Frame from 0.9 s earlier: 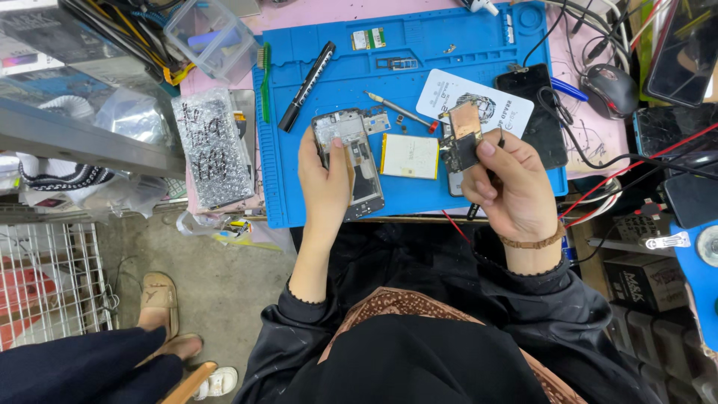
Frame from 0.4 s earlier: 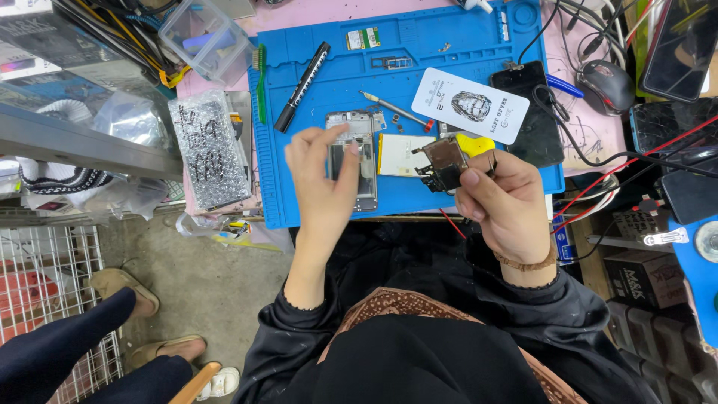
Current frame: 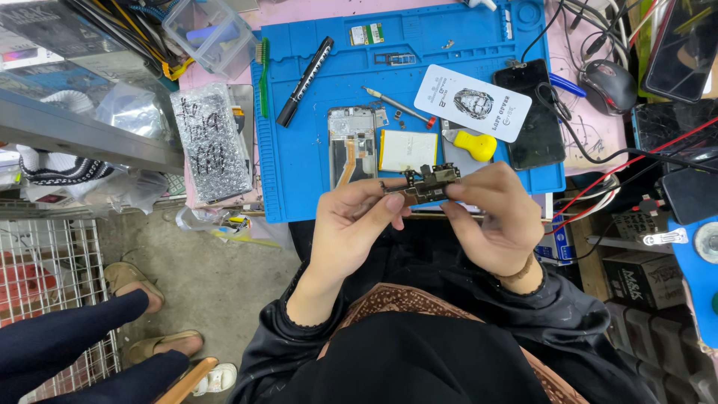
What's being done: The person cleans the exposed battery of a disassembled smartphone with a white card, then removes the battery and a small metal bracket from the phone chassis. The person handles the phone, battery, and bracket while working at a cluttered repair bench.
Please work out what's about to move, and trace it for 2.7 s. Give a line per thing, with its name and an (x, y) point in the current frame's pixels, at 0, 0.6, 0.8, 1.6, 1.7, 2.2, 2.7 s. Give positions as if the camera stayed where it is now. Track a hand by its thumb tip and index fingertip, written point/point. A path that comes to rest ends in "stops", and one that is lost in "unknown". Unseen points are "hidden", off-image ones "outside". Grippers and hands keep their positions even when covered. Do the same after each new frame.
phone motherboard with copper foil: (427, 185) (428, 208) (427, 206) (432, 203) (433, 204) (417, 174) (444, 97)
black tweezers: (494, 186) (493, 212) (486, 205) (484, 224) (484, 229) (482, 183) hidden
left hand: (396, 201)/(407, 185) (399, 223)/(404, 205) (397, 222)/(400, 207) (410, 213)/(413, 208) (410, 217)/(413, 210) (388, 194)/(377, 172) (379, 164)/(324, 126)
right hand: (448, 199)/(459, 186) (463, 211)/(466, 216) (459, 205)/(459, 203) (455, 202)/(453, 195) (452, 202)/(458, 203) (444, 181)/(449, 173) (457, 89)/(466, 91)

